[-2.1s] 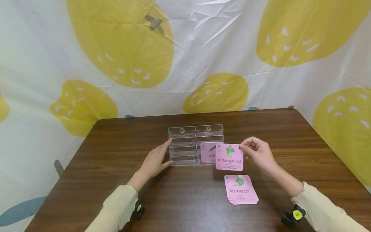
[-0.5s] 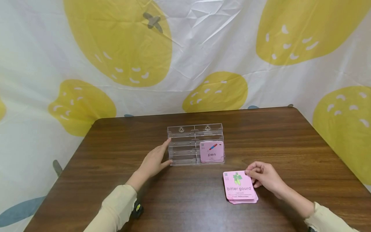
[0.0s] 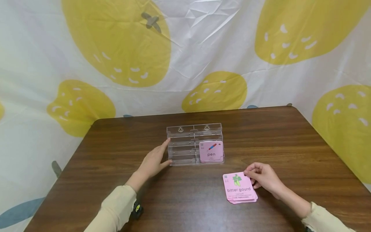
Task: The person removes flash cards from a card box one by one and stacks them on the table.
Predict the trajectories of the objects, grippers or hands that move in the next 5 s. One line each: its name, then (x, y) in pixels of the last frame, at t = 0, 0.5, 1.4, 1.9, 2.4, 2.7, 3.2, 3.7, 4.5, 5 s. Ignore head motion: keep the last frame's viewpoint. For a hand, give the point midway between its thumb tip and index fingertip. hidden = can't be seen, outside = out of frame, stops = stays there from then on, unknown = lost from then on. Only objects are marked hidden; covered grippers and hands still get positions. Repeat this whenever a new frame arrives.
pink pen flash card: (211, 151) (211, 151) (211, 151) (211, 151) (211, 151) (211, 151) (211, 152) (211, 152) (210, 149) (209, 143)
right hand: (243, 169) (245, 170) (241, 161) (231, 152) (224, 146) (223, 142) (220, 142) (219, 142) (219, 137) (219, 133)

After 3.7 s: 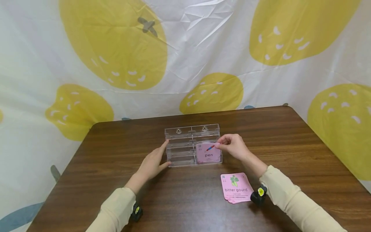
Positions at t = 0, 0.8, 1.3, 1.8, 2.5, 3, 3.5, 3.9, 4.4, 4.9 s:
pink pen flash card: (209, 153) (208, 149) (206, 144) (209, 145) (219, 155) (230, 163) (235, 173) (236, 181) (236, 185) (235, 186)
right hand: (217, 143) (217, 138) (216, 133) (219, 133) (228, 142) (239, 150) (243, 159) (242, 165) (242, 170) (246, 170)

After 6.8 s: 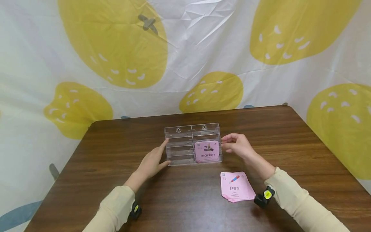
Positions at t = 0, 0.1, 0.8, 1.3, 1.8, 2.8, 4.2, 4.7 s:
pink marker flash card: (207, 151) (207, 151) (207, 152) (207, 152) (208, 148) (220, 157) (236, 183) (236, 185)
right hand: (221, 141) (221, 142) (218, 142) (218, 141) (219, 137) (228, 143) (241, 166) (242, 168)

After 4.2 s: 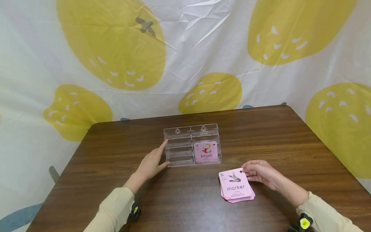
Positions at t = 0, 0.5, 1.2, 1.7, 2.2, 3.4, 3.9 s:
right hand: (240, 166) (241, 169) (240, 171) (246, 168) (240, 157) (218, 144) (215, 142)

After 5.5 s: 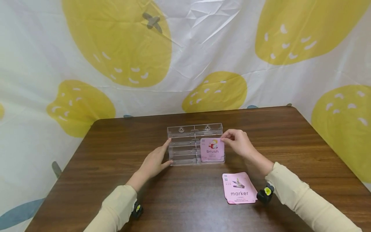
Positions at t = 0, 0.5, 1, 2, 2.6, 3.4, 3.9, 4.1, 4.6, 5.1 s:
pink brush flash card: (212, 149) (212, 143) (216, 144) (230, 162) (238, 172) (239, 182) (239, 184) stops
right hand: (221, 137) (221, 133) (225, 133) (236, 147) (243, 157) (243, 166) (243, 168) (244, 169) (246, 169) (247, 162)

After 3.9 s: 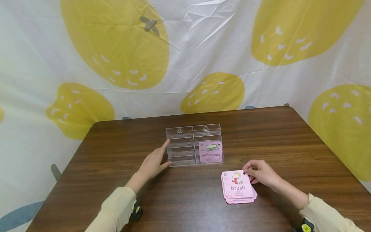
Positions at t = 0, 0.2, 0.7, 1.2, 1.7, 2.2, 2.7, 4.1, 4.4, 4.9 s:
pink pencil box flash card: (210, 152) (210, 152) (210, 152) (210, 152) (210, 152) (210, 152) (210, 153) (211, 145) (213, 149) (220, 159)
right hand: (242, 168) (242, 169) (245, 169) (245, 162) (231, 148) (224, 143) (220, 143) (222, 139) (223, 142) (230, 151)

